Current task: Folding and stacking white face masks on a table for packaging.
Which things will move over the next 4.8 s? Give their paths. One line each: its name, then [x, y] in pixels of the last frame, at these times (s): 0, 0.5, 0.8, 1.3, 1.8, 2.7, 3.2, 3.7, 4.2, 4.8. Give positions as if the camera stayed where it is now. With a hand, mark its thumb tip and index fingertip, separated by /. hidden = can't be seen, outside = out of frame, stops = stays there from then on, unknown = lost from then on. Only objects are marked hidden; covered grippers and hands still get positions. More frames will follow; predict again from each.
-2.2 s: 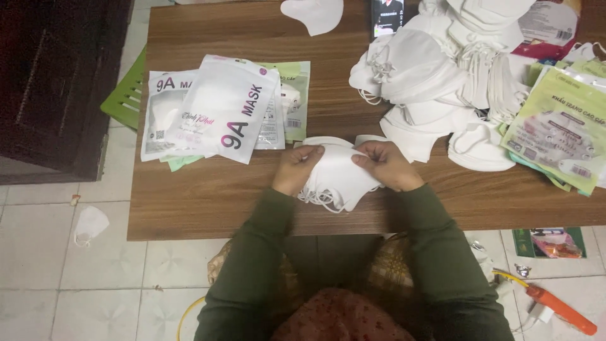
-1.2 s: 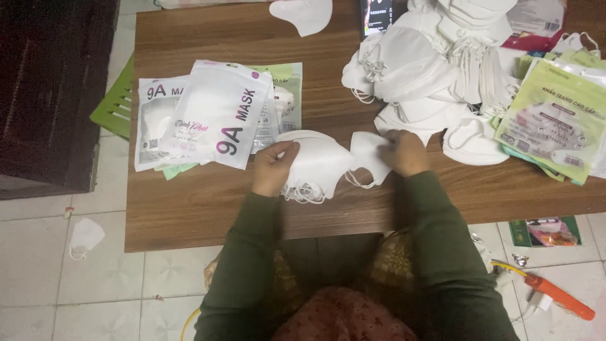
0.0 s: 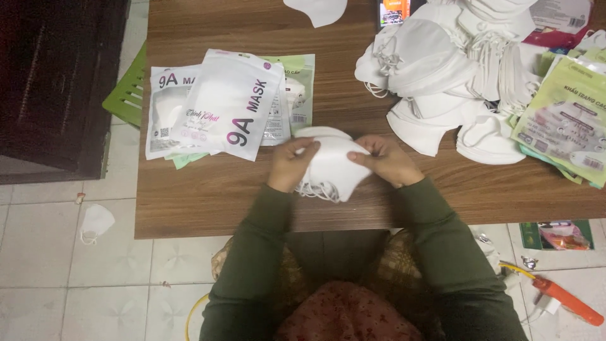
stack of white face masks: [330, 165] [290, 125] [304, 141] [328, 167] [327, 167] [329, 169] [330, 177] [332, 178] [332, 173] [329, 172]
small bunch of white face masks: hidden [316, 162] [363, 155] [383, 161] [403, 156] stops
white folded face mask: hidden hidden hidden hidden [391, 157] [377, 198] [353, 186] [348, 184] hidden hidden
left hand: [318, 145]/[316, 141] [254, 118]/[257, 115] [278, 126]/[279, 124] [322, 148]/[320, 147] [317, 148]/[316, 147] [323, 151]/[320, 145] [331, 155]/[334, 156] [336, 162]/[336, 158] [325, 156]/[324, 152] [322, 153]/[321, 149]
right hand: [348, 154]/[351, 151] [315, 184]/[313, 174] [368, 166]/[371, 160] [384, 160]/[399, 128] [394, 136]/[396, 131] [389, 166]/[385, 164] [354, 162]/[355, 159] [354, 160]/[355, 157] [396, 159]/[401, 140] [391, 155]/[396, 148]

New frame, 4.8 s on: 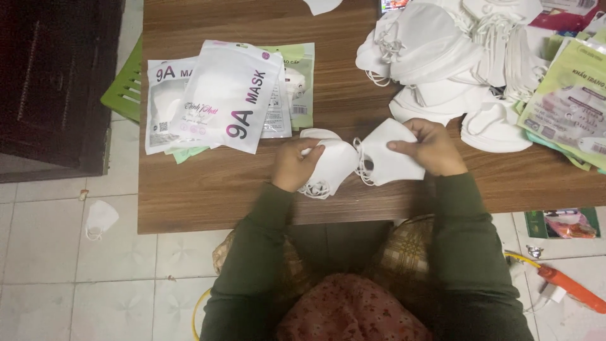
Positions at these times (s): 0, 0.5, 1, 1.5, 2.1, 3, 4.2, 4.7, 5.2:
stack of white face masks: [328, 164] [332, 166] [327, 171] [330, 171] [337, 170] [332, 168] [340, 170] stops
small bunch of white face masks: [386, 161] [386, 161] [386, 161] [386, 161] [386, 161] hidden [391, 156] [391, 137] [403, 128]
white folded face mask: [390, 152] [380, 199] [354, 180] [352, 180] hidden hidden hidden hidden hidden
white folded face mask: hidden hidden [398, 148] [398, 148] [392, 156] [384, 155] hidden hidden hidden
left hand: [320, 145]/[319, 141] [320, 146]/[319, 141] [331, 155]/[330, 151] [334, 159]/[335, 153] [328, 154]/[328, 149] [325, 150]/[325, 145] [327, 151]/[323, 146] [325, 150]/[322, 145] [322, 151]/[318, 146]
right hand: [391, 146]/[396, 138] [387, 179]/[376, 176] [355, 161]/[353, 160] [349, 162]/[347, 162] [401, 150]/[406, 134] [394, 138]/[397, 132] [399, 150]/[402, 138] [410, 128]/[407, 123] [424, 121]/[424, 118]

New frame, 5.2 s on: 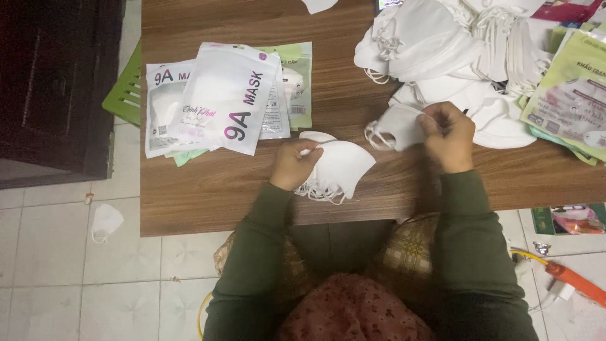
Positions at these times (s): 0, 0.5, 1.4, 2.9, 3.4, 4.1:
small bunch of white face masks: [401, 127] [404, 147] [399, 158] [403, 167] [398, 161] [384, 164]
left hand: [322, 151]/[317, 147] [320, 151]/[317, 147] [319, 150]/[317, 146] [328, 156]/[324, 151] [334, 154]/[330, 150] [344, 150]/[342, 145]
right hand: [424, 118]/[424, 115] [424, 128]/[425, 124] [411, 148]/[413, 138] [375, 145]/[375, 139] [405, 151]/[406, 141] [393, 148]/[391, 141]

